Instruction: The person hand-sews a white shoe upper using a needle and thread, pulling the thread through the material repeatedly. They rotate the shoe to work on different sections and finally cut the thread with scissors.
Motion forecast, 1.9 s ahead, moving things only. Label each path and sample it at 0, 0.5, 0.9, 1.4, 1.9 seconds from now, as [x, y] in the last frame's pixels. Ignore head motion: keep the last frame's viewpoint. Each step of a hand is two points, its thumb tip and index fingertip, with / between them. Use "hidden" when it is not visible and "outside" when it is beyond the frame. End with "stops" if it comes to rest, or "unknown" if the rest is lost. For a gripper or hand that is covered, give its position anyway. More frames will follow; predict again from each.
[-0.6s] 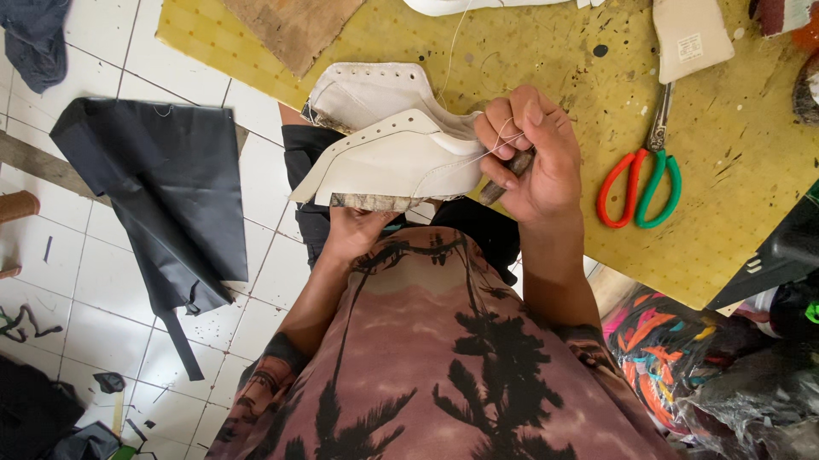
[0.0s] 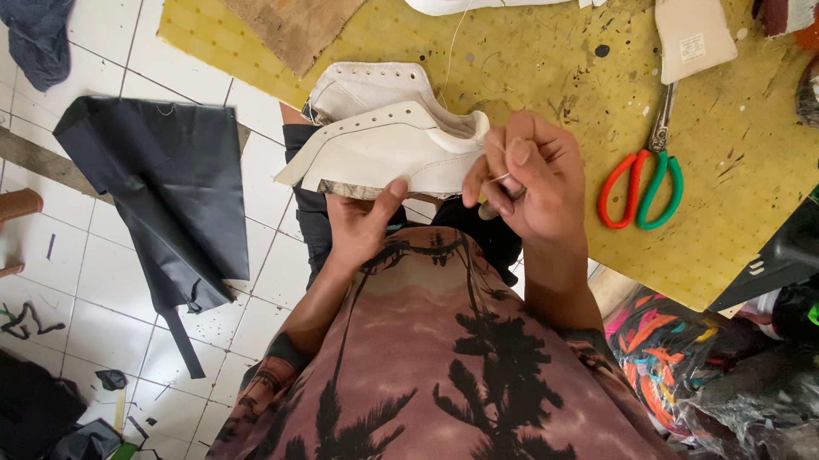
white shoe upper: [386, 143] [360, 125] [372, 130] [419, 101] [490, 112]
scissors with red and green handles: [649, 164] [649, 164] [649, 164] [652, 165] [639, 214]
needle with white thread: [502, 176] [634, 207] [553, 114] [499, 106] [551, 94]
left hand: [414, 179]/[405, 162] [344, 157]/[343, 147] [348, 188]/[335, 192] [513, 145]/[525, 120] [554, 121]/[584, 107]
right hand: [510, 145]/[520, 175] [670, 173]/[662, 210] [560, 141]/[581, 113] [628, 212]/[652, 170] [590, 259]/[624, 199]

